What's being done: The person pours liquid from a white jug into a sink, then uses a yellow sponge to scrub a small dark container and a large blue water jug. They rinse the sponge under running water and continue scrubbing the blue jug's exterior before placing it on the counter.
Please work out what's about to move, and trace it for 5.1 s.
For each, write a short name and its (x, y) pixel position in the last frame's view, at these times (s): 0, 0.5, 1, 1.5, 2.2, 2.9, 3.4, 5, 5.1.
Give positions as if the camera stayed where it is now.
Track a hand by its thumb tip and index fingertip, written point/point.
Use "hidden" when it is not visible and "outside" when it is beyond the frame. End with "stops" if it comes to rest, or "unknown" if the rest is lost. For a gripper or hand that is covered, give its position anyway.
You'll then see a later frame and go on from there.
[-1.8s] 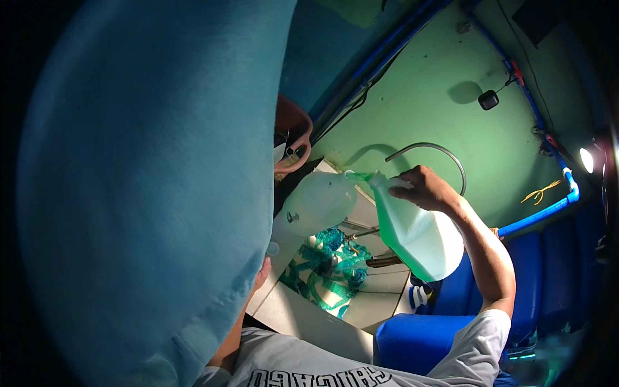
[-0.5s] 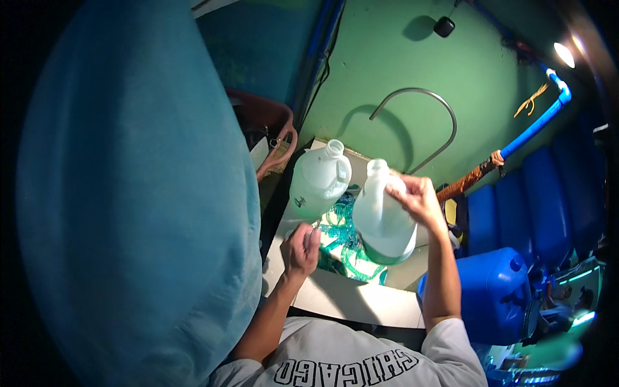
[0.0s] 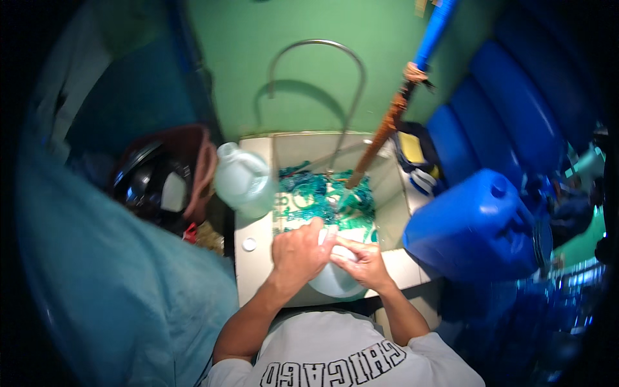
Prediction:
translucent white gallon jug: (338, 274) (346, 284) (327, 250) (277, 274) (288, 270) (288, 268) (279, 260) (283, 264) (283, 264)
white jug cap: (327, 237) (333, 250) (340, 262) (262, 290) (251, 290) (251, 289) (254, 295) (245, 294) (245, 293)
small dark blue plastic container: (414, 150) (414, 150) (414, 150) (414, 150) (406, 148) (343, 200) (335, 214) stops
yellow sponge: (411, 148) (411, 148) (411, 148) (411, 148) (405, 148) (346, 204) (335, 213) (339, 194) (339, 196)
left hand: (335, 233)/(317, 235) (363, 266)/(371, 247) (349, 264)/(349, 248) (272, 279)/(268, 274) (261, 279)/(258, 275) (261, 284)/(255, 275) (259, 292)/(256, 292) (251, 288)/(246, 284) (251, 288)/(246, 284)
right hand: (333, 259)/(334, 240) (350, 270)/(359, 248) (333, 278)/(343, 268) (294, 300)/(290, 282) (401, 162)/(408, 175) (351, 213)/(354, 215) (336, 226)/(346, 212) (338, 196)/(336, 194) (337, 195)/(335, 194)

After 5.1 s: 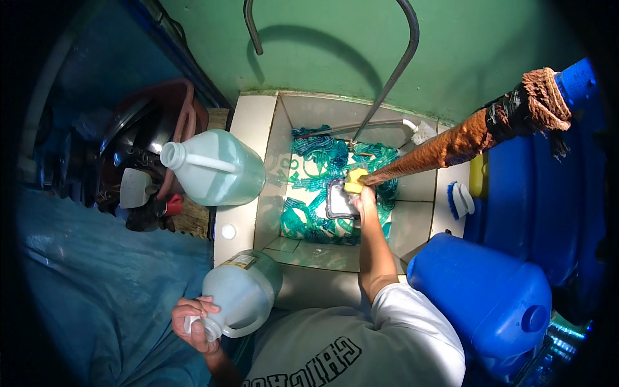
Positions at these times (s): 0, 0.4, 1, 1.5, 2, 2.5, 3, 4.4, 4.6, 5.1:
small dark blue plastic container: (344, 200) (344, 200) (344, 200) (351, 199) (350, 178) (345, 174) (345, 177) (343, 199) stops
yellow sponge: (355, 180) (351, 186) (351, 192) (353, 195) (355, 198) (352, 196) (354, 209) (358, 174) (356, 185) (353, 187)
left hand: (196, 323)/(197, 310) (196, 322)/(196, 309) (194, 319)/(198, 310) (193, 321)/(195, 309) (194, 320)/(197, 309) (196, 316)/(198, 307) (199, 309)/(199, 305) (194, 312)/(197, 306) stops
right hand: (355, 175)/(353, 172) (350, 178)/(354, 174) (349, 174)/(357, 175) (345, 217)/(346, 212) (353, 182)/(360, 184) (347, 192)/(354, 190) (351, 187)/(357, 187) (352, 167)/(356, 163) (351, 167)/(354, 165) (353, 170)/(357, 169)

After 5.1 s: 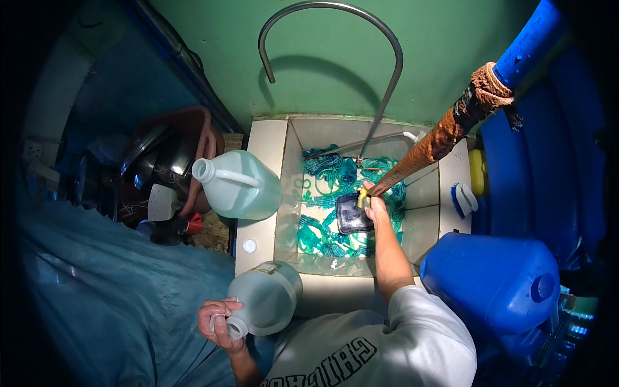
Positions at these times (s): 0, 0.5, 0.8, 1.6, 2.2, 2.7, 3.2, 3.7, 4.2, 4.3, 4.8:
yellow sponge: (363, 197) (360, 204) hidden hidden hidden hidden (380, 189) (391, 183) (393, 179) (374, 196) (361, 197)
brown cloth pipe sleeve: (439, 138) (439, 138) (439, 138) (439, 138) (439, 138) (446, 136) (440, 133) (451, 134) (438, 127) (436, 141) (436, 141)
left hand: (218, 314)/(222, 310) (218, 315)/(222, 309) (216, 315)/(222, 309) (210, 314)/(216, 310) (210, 314)/(216, 309) (208, 310)/(216, 308) (208, 309)/(216, 308) (219, 299)/(215, 300) (203, 308)/(212, 307) (204, 309)/(214, 307) (209, 315)/(217, 309)
right hand: (362, 184)/(365, 183) (358, 190)/(363, 187) (358, 189)/(361, 190) (362, 187)/(365, 191) (362, 187)/(364, 190) (428, 157)/(425, 147) (401, 170)/(398, 167) (411, 169)/(413, 163) (383, 170)/(404, 162) (373, 183)/(391, 176) (362, 183)/(361, 185)

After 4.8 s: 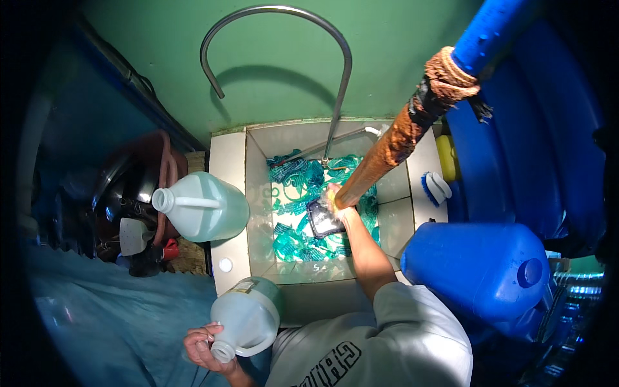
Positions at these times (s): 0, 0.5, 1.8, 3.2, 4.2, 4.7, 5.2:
small dark blue plastic container: (328, 217) (331, 215) (335, 193) (343, 199) stops
yellow sponge: (331, 198) hidden (343, 211) (346, 218) stops
left hand: (198, 342)/(204, 335) (200, 346)/(205, 339) (206, 333)/(207, 330) (209, 331)/(205, 323) (205, 328)/(203, 322) stops
right hand: (330, 184)/(330, 186) (337, 203)/(340, 201) (339, 210)/(341, 203) (342, 217)/(345, 211) stops

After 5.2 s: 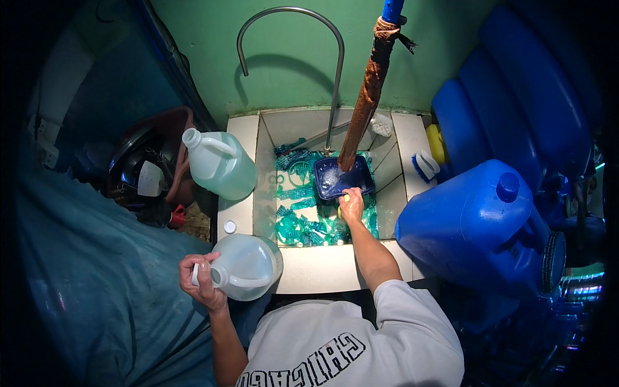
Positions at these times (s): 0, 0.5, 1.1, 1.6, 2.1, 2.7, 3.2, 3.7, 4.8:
small dark blue plastic container: (343, 178) (343, 179) (337, 177) (323, 180) (299, 191) (351, 184) (383, 144) (395, 122) (411, 119)
yellow sponge: (343, 203) (343, 204) (341, 204) (337, 204) (326, 217) (365, 226) (381, 185) (381, 156) (381, 140)
right hand: (341, 198)/(344, 191) (341, 198)/(343, 191) (338, 199)/(340, 191) (333, 203)/(334, 195) (320, 214)/(319, 206) (361, 218)/(365, 209) (382, 176)/(386, 169) (383, 147)/(389, 143) (392, 134)/(398, 132)

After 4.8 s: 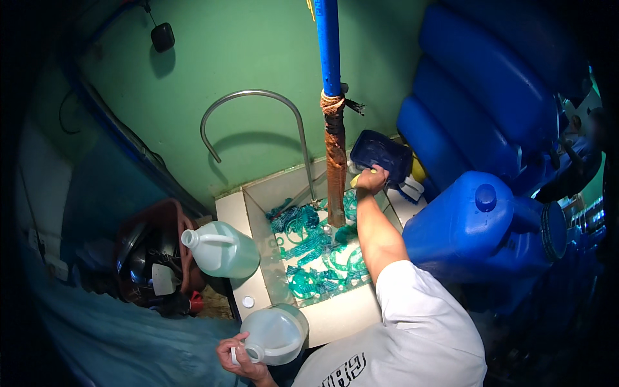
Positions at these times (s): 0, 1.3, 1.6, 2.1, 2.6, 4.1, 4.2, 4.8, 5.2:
yellow sponge: (361, 178) (323, 230) (353, 166) (384, 138) (365, 163) (390, 140) (392, 140) (368, 206) (342, 247)
brown cloth pipe sleeve: (335, 160) (332, 152) (335, 148) (350, 129) (343, 139) (364, 110) (365, 110) (353, 145) (351, 152)
right hand: (369, 169)/(374, 165) (321, 209)/(325, 206) (355, 155)/(356, 149) (389, 122)/(395, 118) (374, 144)/(373, 138) (394, 117)/(399, 118) (395, 118)/(401, 120) (360, 189)/(355, 178) (337, 228)/(356, 209)

